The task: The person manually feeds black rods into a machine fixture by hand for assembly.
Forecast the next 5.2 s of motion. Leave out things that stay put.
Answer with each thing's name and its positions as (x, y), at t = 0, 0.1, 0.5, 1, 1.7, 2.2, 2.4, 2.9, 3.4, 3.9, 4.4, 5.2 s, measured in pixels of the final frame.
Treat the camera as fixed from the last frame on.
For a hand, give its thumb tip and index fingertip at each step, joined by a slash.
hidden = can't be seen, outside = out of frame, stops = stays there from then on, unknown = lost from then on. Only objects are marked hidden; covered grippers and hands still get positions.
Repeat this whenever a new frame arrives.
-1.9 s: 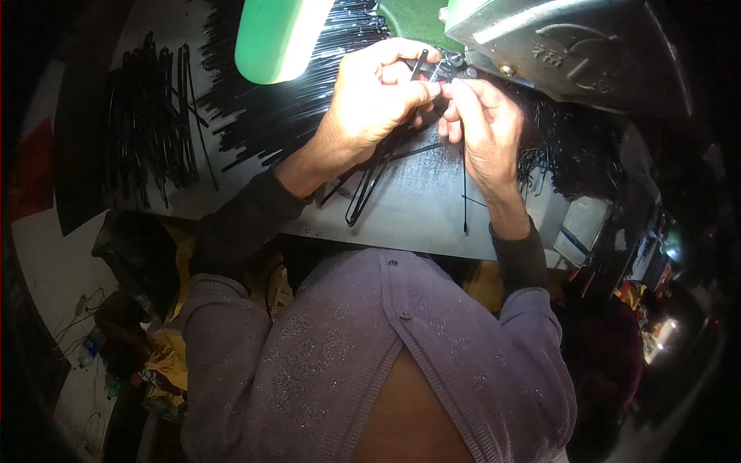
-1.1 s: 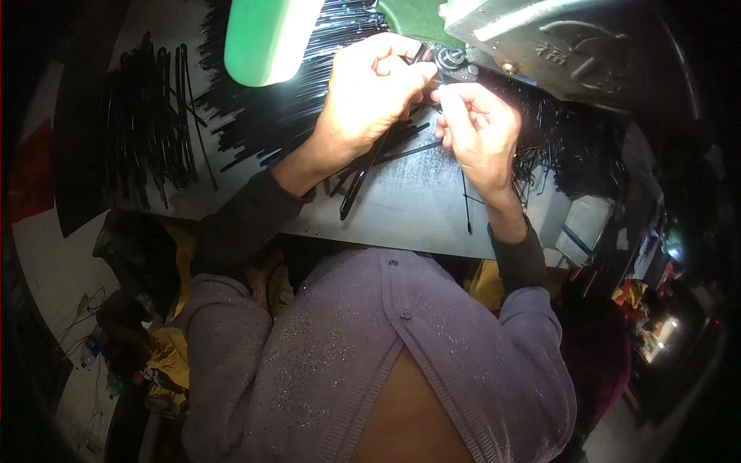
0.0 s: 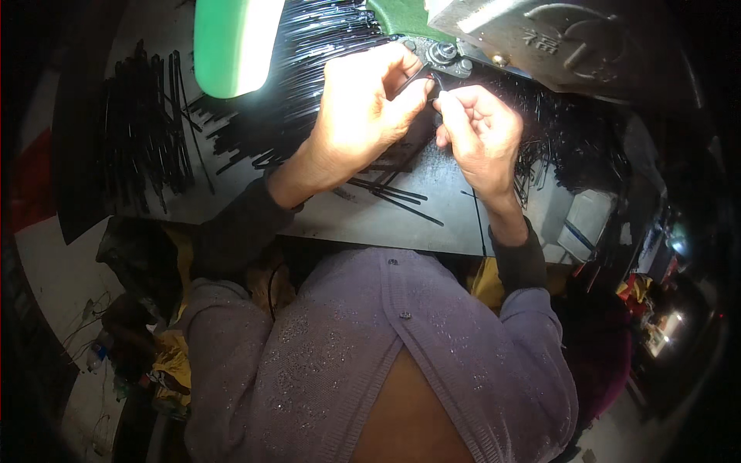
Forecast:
folded black umbrella rib: (399, 90) (402, 88) (385, 118) (361, 161) (331, 222) (371, 185) (375, 146) (379, 151) (382, 147) (370, 136) (376, 138) (381, 139)
thin black tipped rod: (471, 179) (469, 179) (468, 180) (474, 180) (470, 185) (469, 184) (467, 167) (467, 161) (472, 155) (499, 150) (504, 148) (490, 150)
left hand: (428, 88)/(418, 83) (428, 86)/(417, 80) (418, 60)/(405, 55) (427, 81)/(424, 86) (352, 157)/(343, 169) (413, 134)/(414, 136) (426, 81)/(429, 79) (432, 77)/(435, 54) (442, 71)/(446, 52) (438, 66)/(443, 49) (439, 66)/(438, 60) (441, 68)/(442, 64)
right hand: (440, 98)/(439, 108) (438, 98)/(435, 107) (437, 100)/(435, 112) (451, 96)/(443, 108) (440, 99)/(424, 106) (443, 99)/(431, 102) (446, 79)/(435, 80) (449, 69)/(438, 68) (461, 63)/(444, 64) (465, 58)/(457, 84) (466, 62)/(464, 85) (467, 61)/(457, 89)

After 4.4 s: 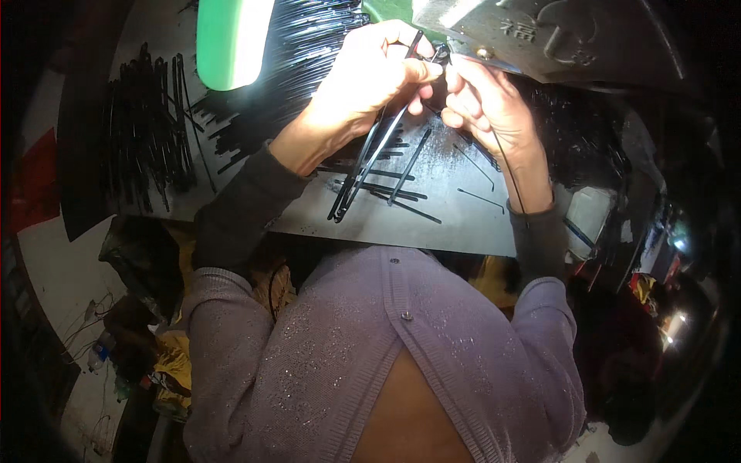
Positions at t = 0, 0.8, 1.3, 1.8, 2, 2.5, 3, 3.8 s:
folded black umbrella rib: (374, 137) (379, 138) (380, 138) (388, 135) (398, 131) (397, 127) (413, 130) (408, 130)
thin black tipped rod: (499, 145) (486, 147) (482, 147) (444, 151) (449, 146) (462, 144) stops
left hand: (433, 66)/(433, 60) (436, 68)/(437, 64) (436, 68)/(434, 64) (442, 72)/(431, 70) (445, 66)/(431, 61) (443, 61)/(425, 57) (452, 64)/(437, 61) (448, 55)/(448, 59)
right hand: (460, 61)/(459, 85) (462, 61)/(452, 88) (462, 58)/(449, 87) (442, 114)/(428, 135) (445, 106)/(430, 129) (454, 96)/(440, 122) (454, 96)/(440, 122) (452, 95)/(440, 115)

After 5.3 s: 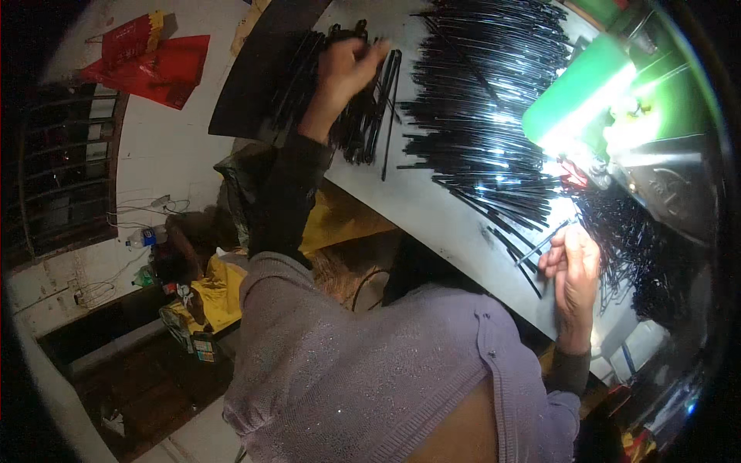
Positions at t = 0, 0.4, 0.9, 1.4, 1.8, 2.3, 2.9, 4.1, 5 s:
short black strut: (544, 242) (544, 242) (544, 242) (550, 225) hidden hidden hidden hidden hidden
bundle of folded black ribs: (342, 98) (313, 78) (311, 68) (311, 85) stops
small bunch of black rods: (507, 235) (507, 235) (507, 235) (515, 258) (514, 203) (486, 199) hidden hidden hidden
folded black umbrella rib: hidden hidden hidden hidden hidden hidden (552, 182) (576, 165) (594, 164)
thin hooked wire: hidden hidden (581, 255) (588, 268) (588, 268) (579, 247) (571, 206) (587, 180) (597, 176)
left hand: (391, 56)/(373, 50) (336, 83)/(333, 63) (327, 77)/(319, 61) (529, 236)/(530, 227) (523, 191)/(528, 191) (500, 237)/(513, 233) (540, 205)/(547, 199) (570, 168)/(578, 159) (569, 160)/(590, 157)
right hand: (571, 229)/(555, 243) (568, 237)/(553, 248) (570, 282)/(570, 277) (527, 287)/(546, 265) (527, 217)/(535, 209) (579, 265)/(581, 267) (573, 219)/(572, 221) (578, 188)/(578, 185) (597, 180)/(593, 176)

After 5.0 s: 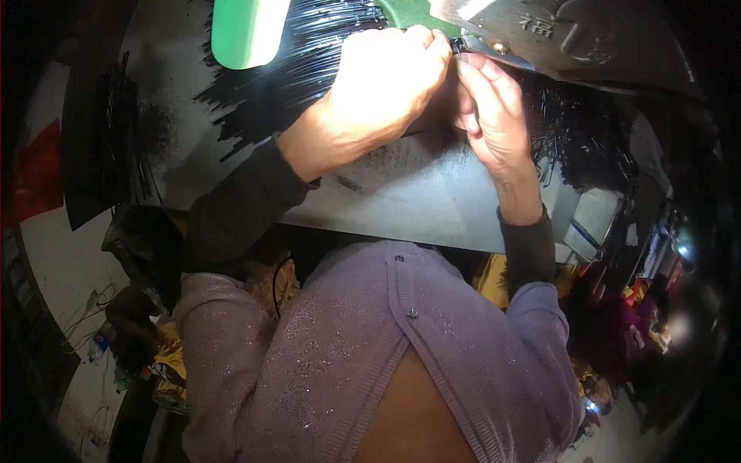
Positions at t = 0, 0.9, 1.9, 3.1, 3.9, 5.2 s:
folded black umbrella rib: (449, 49) (392, 32) (418, 46) (446, 46) (444, 43) (392, 81)
short black strut: hidden (426, 157) (459, 98) (477, 97) (470, 99) hidden
thin hooked wire: (459, 60) (424, 174) (434, 95) (455, 86) (450, 81) hidden
left hand: (415, 57)/(441, 43) (377, 39)/(386, 20) (407, 60)/(412, 43) (423, 55)/(436, 42) (429, 63)/(437, 40) (352, 105)/(347, 123)
right hand: (461, 65)/(455, 62) (445, 166)/(447, 157) (436, 91)/(436, 85) (456, 88)/(454, 81) (449, 87)/(450, 82) (459, 61)/(422, 69)

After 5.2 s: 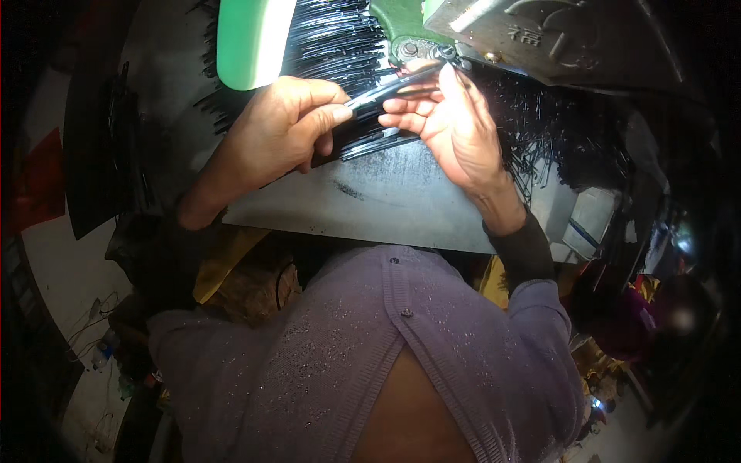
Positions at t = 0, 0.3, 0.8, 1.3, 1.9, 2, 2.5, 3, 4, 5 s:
folded black umbrella rib: (388, 90) (425, 53) (424, 45) (427, 43) (442, 53) (443, 57) (441, 166) (408, 151) (385, 147) (378, 137)
left hand: (349, 114)/(345, 132) (371, 60)/(393, 54) (374, 31)/(397, 37) (385, 31)/(407, 36) (371, 7)/(388, 19) (359, 15)/(380, 24) (412, 99)/(421, 99) (413, 91)/(422, 87) (435, 74)/(441, 54) (430, 68)/(441, 52)
right hand: (453, 68)/(417, 77) (535, 80)/(504, 67) (522, 66)/(491, 56) (520, 70)/(493, 56) (497, 138)/(472, 135) (530, 148)/(515, 139) (584, 144)/(588, 135) (503, 104)/(503, 103) (449, 72)/(439, 76) (459, 67)/(447, 97)

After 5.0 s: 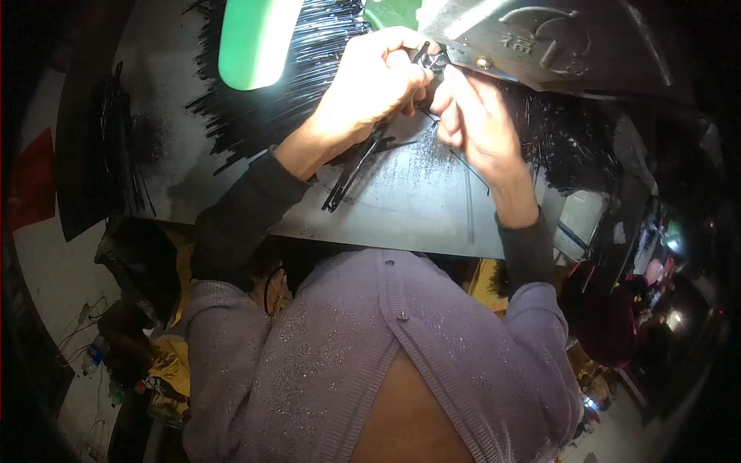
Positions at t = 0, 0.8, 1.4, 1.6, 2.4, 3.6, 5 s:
folded black umbrella rib: (370, 141) (396, 138) (397, 137) (397, 139) (360, 109) hidden hidden
thin black tipped rod: (467, 162) (437, 151) (436, 147) (436, 154) hidden hidden hidden
thin hooked wire: hidden hidden hidden hidden (462, 159) (441, 138) (430, 85)
long black rod: hidden hidden hidden hidden hidden (324, 159) (414, 67)
left hand: (424, 73)/(434, 58) (440, 67)/(434, 49) (446, 63)/(437, 64) (438, 64)/(435, 64) (392, 39)/(393, 40) (405, 153)/(413, 143) (420, 74)/(415, 62)
right hand: (451, 73)/(439, 102) (437, 99)/(417, 138) (436, 101)/(417, 140) (440, 100)/(418, 143) (476, 176)/(478, 168) (445, 156)/(450, 158) (431, 102)/(435, 104)

